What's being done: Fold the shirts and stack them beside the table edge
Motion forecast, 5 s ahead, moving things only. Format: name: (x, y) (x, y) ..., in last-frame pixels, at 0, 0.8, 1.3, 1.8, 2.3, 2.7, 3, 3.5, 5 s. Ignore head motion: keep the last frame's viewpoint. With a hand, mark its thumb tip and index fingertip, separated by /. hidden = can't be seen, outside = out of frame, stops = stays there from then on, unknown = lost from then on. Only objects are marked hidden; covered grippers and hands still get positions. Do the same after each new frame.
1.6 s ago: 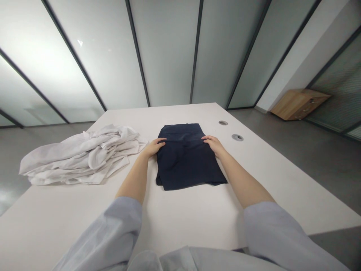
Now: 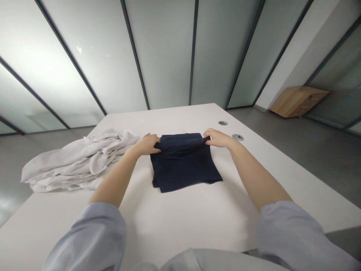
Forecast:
navy blue garment: (184, 160) (179, 139) (179, 142) (179, 142) (178, 140) (179, 142) (177, 142) (178, 144) (178, 147)
left hand: (160, 151)/(160, 145) (159, 149)/(160, 142) (159, 157)/(163, 146) (162, 157)/(166, 149) (157, 152)/(158, 148) (159, 153)/(161, 148) (156, 149)/(156, 147) (157, 153)/(159, 147) (176, 144)/(174, 139)
right hand: (208, 142)/(203, 142) (203, 143)/(196, 140) (202, 152)/(197, 148) (198, 152)/(190, 148) (201, 148)/(199, 147) (203, 152)/(198, 146) (199, 154)/(196, 143) (200, 149)/(195, 148) (182, 142)/(181, 137)

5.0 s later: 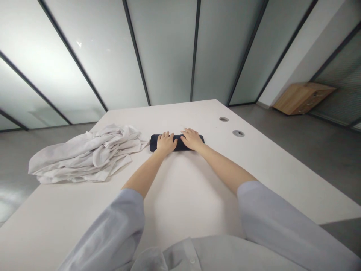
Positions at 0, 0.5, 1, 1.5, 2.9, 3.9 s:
navy blue garment: (178, 143) (175, 143) (179, 142) (184, 137) (241, 129) (241, 129)
left hand: (176, 140)/(174, 135) (164, 140)/(157, 135) (154, 139)/(154, 137) (151, 139)/(151, 139) (162, 147)/(161, 143) (159, 150)/(161, 147)
right hand: (182, 138)/(181, 133) (182, 141)/(183, 135) (182, 141)/(188, 138) (181, 144)/(181, 136) (199, 137)/(197, 134) (191, 145)/(190, 140)

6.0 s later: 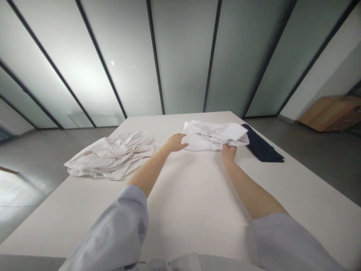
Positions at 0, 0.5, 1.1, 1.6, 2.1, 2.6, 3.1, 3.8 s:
white button-up shirt: (213, 135) (202, 139) (192, 145) (194, 146) (193, 146) (195, 154) (198, 152) (197, 162)
left hand: (187, 145)/(186, 136) (186, 152)/(184, 145) (180, 153)/(184, 150) (172, 146)/(176, 148) unknown
right hand: (224, 143)/(223, 141) (202, 151)/(201, 147) (193, 153)/(189, 153) (202, 151)/(203, 149) (208, 154)/(213, 151) (206, 151)/(205, 146) (208, 152)/(211, 147) (202, 156)/(203, 150)

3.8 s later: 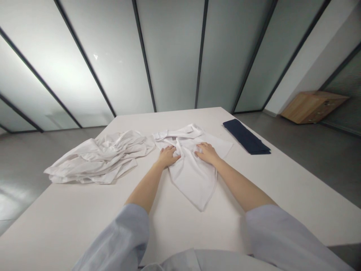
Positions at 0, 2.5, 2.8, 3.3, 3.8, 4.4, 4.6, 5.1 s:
white button-up shirt: (191, 159) (184, 158) (183, 156) (183, 154) (182, 161) (182, 148) (182, 147) (181, 141)
left hand: (179, 157)/(177, 151) (159, 139)/(159, 142) unknown
right hand: (195, 153)/(196, 146) (198, 133)/(197, 136) (216, 128)/(213, 128) (212, 130)/(207, 128) (195, 151)/(192, 150) (196, 144)/(195, 143) (194, 148)/(198, 144) (198, 125)/(196, 125)

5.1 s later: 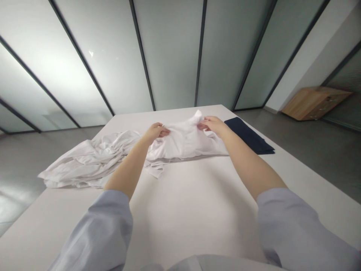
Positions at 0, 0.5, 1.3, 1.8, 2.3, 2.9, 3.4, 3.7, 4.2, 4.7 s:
white button-up shirt: (182, 142) (181, 140) (184, 157) (185, 161) (186, 168) stops
left hand: (166, 130)/(168, 129) (170, 152)/(168, 148) (182, 167)/(179, 155) (169, 156)/(164, 148) (170, 157)/(166, 150) (174, 151)/(169, 145) stops
right hand: (199, 125)/(197, 124) (190, 152)/(190, 145) (194, 158)/(196, 149) (196, 155)/(199, 145) (199, 157)/(201, 149) (231, 134)/(228, 135) (224, 132)/(224, 132) (251, 117)/(252, 117) (202, 130)/(200, 132) (208, 143)/(211, 139)

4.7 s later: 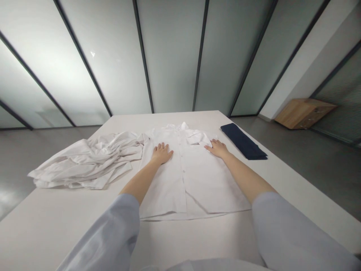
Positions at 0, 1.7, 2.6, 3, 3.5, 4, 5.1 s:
white button-up shirt: (184, 171) (181, 167) (182, 167) (182, 167) (181, 169) (182, 169) (179, 180)
right hand: (205, 147)/(208, 143) (197, 151)/(194, 146) (199, 136)/(194, 137) (202, 145)/(203, 140) (205, 143)/(207, 141) (209, 143)/(208, 143) (212, 149)/(207, 145)

